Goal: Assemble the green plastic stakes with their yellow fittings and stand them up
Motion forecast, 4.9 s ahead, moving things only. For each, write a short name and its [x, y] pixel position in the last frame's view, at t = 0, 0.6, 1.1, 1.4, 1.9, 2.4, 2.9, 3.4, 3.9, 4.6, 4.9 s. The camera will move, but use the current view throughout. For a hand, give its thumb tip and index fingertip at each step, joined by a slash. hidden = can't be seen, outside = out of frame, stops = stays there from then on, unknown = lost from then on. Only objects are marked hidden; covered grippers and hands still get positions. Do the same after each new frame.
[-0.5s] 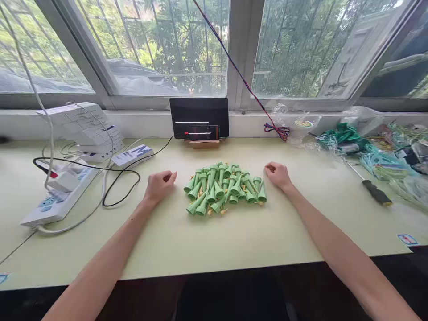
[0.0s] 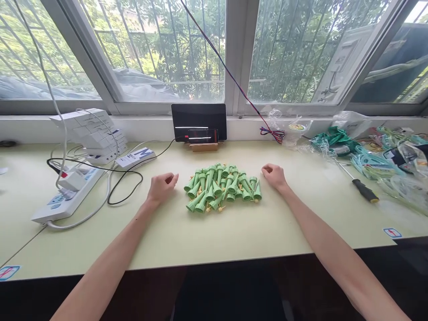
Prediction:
green plastic stake: [257, 191] [257, 191] [257, 191] [257, 191] [257, 191] [257, 191] [258, 191] [263, 191] [263, 186] [258, 176] [258, 174]
left hand: [178, 176]/[174, 186] [179, 177]/[174, 186] [178, 176]/[175, 186] [179, 176]/[175, 186] [179, 176]/[179, 177] [177, 175]/[178, 176] [179, 175]/[179, 177] [180, 176]/[181, 178] [181, 177]/[181, 181] stops
right hand: [263, 170]/[261, 172] [263, 170]/[262, 171] [263, 170]/[262, 172] [263, 170]/[262, 172] [263, 170]/[262, 172] [256, 173]/[257, 174] [259, 182]/[254, 178] [261, 181]/[256, 178] [262, 174]/[257, 174] [267, 163]/[263, 159] [257, 165]/[258, 158]

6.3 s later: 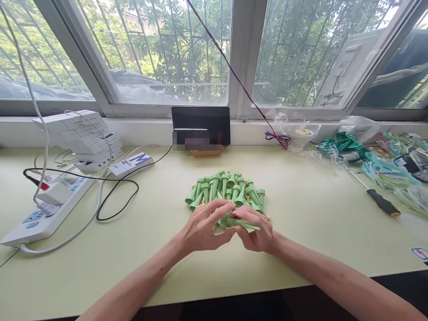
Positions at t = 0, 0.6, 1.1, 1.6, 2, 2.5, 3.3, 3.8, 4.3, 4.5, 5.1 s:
green plastic stake: [237, 223] [233, 212] [220, 200] [220, 203] stops
left hand: [235, 228]/[237, 208] [229, 215]/[232, 209] [220, 204]/[220, 205] [222, 206]/[224, 202] stops
right hand: [238, 230]/[236, 215] [243, 215]/[238, 203] [251, 188]/[249, 191] [251, 198]/[248, 197] [251, 199]/[249, 199] [250, 200]/[249, 199] [250, 199]/[252, 200] [250, 199]/[254, 202] [251, 200]/[256, 203] [250, 200]/[256, 204] [249, 196]/[257, 203]

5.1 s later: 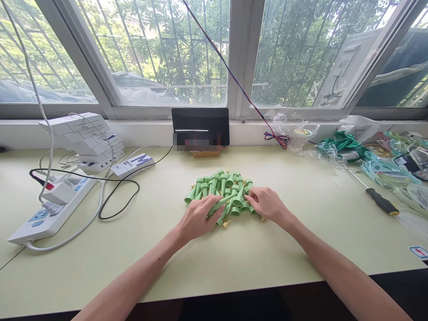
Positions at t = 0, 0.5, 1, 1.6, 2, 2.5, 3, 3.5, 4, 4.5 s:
green plastic stake: [220, 203] [220, 203] [232, 217] [233, 218] [226, 210] [225, 209] [216, 203] [222, 194] stops
left hand: [222, 207]/[224, 202] [220, 206]/[223, 203] [234, 221]/[231, 216] [225, 218]/[232, 217] [225, 211]/[231, 206] [225, 211]/[230, 205] [223, 206]/[226, 202] [220, 195]/[228, 191] [226, 205]/[231, 190] [229, 209]/[231, 193]
right hand: [248, 196]/[256, 203] [249, 186]/[257, 196] [234, 206]/[240, 215] [232, 206]/[238, 215] [233, 208]/[229, 205] [229, 215]/[225, 204] [232, 210]/[230, 197] [238, 207]/[227, 198] [237, 210]/[227, 204] [237, 211]/[228, 206]

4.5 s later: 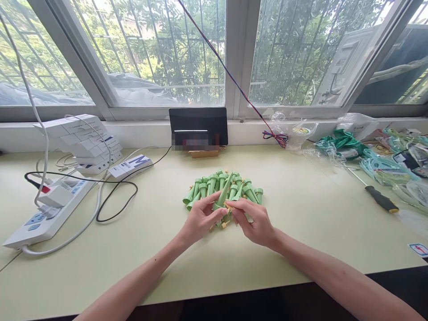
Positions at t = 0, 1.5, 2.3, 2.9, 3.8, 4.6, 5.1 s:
small yellow fitting: [229, 209] [232, 201] stops
left hand: [228, 210]/[229, 193] [230, 209]/[229, 192] [230, 211]/[226, 203] [232, 214]/[227, 208] [230, 212]/[223, 211] stops
right hand: [236, 211]/[226, 207] [237, 203]/[232, 200] [235, 202]/[233, 204] [237, 200]/[237, 211] [235, 203]/[235, 207] [234, 204]/[233, 205] [234, 203]/[239, 214]

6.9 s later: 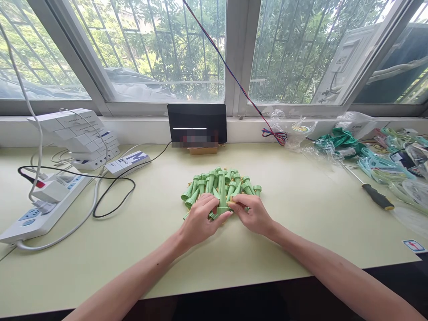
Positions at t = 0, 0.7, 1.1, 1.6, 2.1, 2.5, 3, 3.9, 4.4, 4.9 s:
left hand: [229, 212]/[217, 217] [228, 214]/[216, 217] [228, 213]/[217, 216] [228, 213]/[216, 217] [227, 211]/[216, 216] [227, 211]/[215, 218] [227, 211]/[215, 217] [227, 209]/[218, 213] [227, 210]/[222, 210] [229, 210]/[223, 210]
right hand: [230, 202]/[241, 214] [231, 204]/[243, 214] [232, 205]/[243, 214] [231, 205]/[243, 214] [231, 206]/[242, 215] [231, 207]/[240, 217] [230, 207]/[238, 217] [230, 204]/[235, 213] [233, 203]/[231, 206] [232, 203]/[232, 206]

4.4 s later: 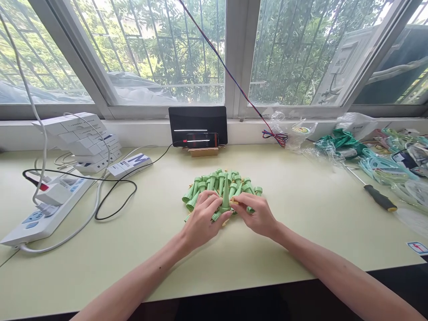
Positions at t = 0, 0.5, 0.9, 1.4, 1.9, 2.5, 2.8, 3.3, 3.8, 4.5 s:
green plastic stake: [226, 196] [227, 197] [226, 198] [225, 199] [220, 203] [220, 221] [219, 232] [222, 235] [222, 237] [220, 240]
small yellow fitting: [233, 202] [234, 202] [234, 204] [233, 204] [229, 210] [228, 223] [227, 222] [227, 220] [228, 214] [229, 205]
left hand: [229, 212]/[224, 211] [230, 212]/[224, 212] [231, 214]/[225, 212] [231, 215]/[226, 205] [223, 207]/[218, 213] [224, 231]/[217, 236] [225, 231]/[221, 232] [221, 235]/[217, 238] [221, 237]/[213, 240] [224, 208]/[232, 204]
right hand: [234, 204]/[233, 208] [233, 205]/[233, 208] [234, 204]/[235, 210] [233, 205]/[233, 209] [228, 214]/[226, 213] [230, 223]/[228, 227] [230, 222]/[231, 227] [231, 223]/[234, 228] [231, 217]/[237, 224] [233, 205]/[233, 214]

